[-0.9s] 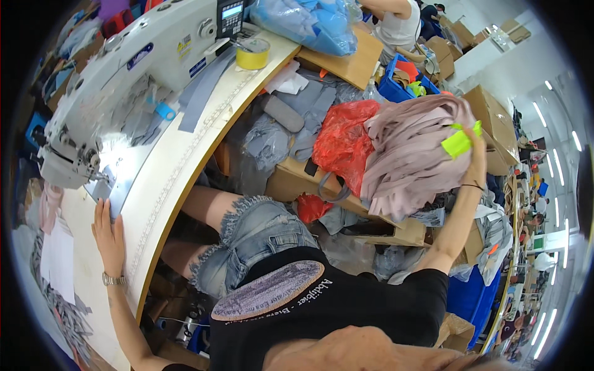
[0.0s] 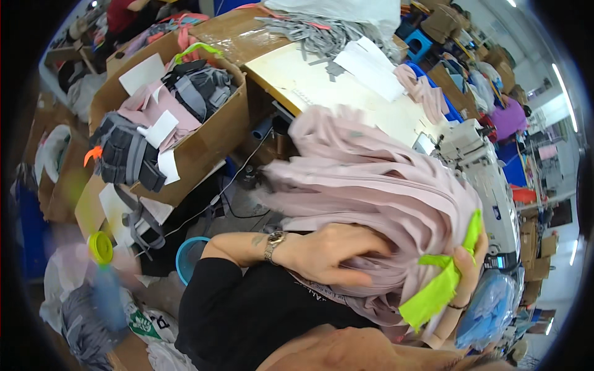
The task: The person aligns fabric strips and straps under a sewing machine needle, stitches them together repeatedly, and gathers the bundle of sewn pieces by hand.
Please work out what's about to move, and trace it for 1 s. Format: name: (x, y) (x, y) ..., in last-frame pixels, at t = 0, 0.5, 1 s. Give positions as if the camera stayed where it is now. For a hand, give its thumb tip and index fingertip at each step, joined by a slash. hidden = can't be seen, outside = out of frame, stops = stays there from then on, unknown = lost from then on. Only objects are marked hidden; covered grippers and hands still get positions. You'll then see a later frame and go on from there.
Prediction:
bundle of pink zipper strips with neon green tie: (385, 204) (337, 176) (328, 158)
left hand: (364, 287)/(387, 250) (373, 242)/(367, 227) (378, 177)/(364, 163)
right hand: (459, 246)/(465, 195) (379, 160)/(373, 132) (381, 142)/(371, 118)

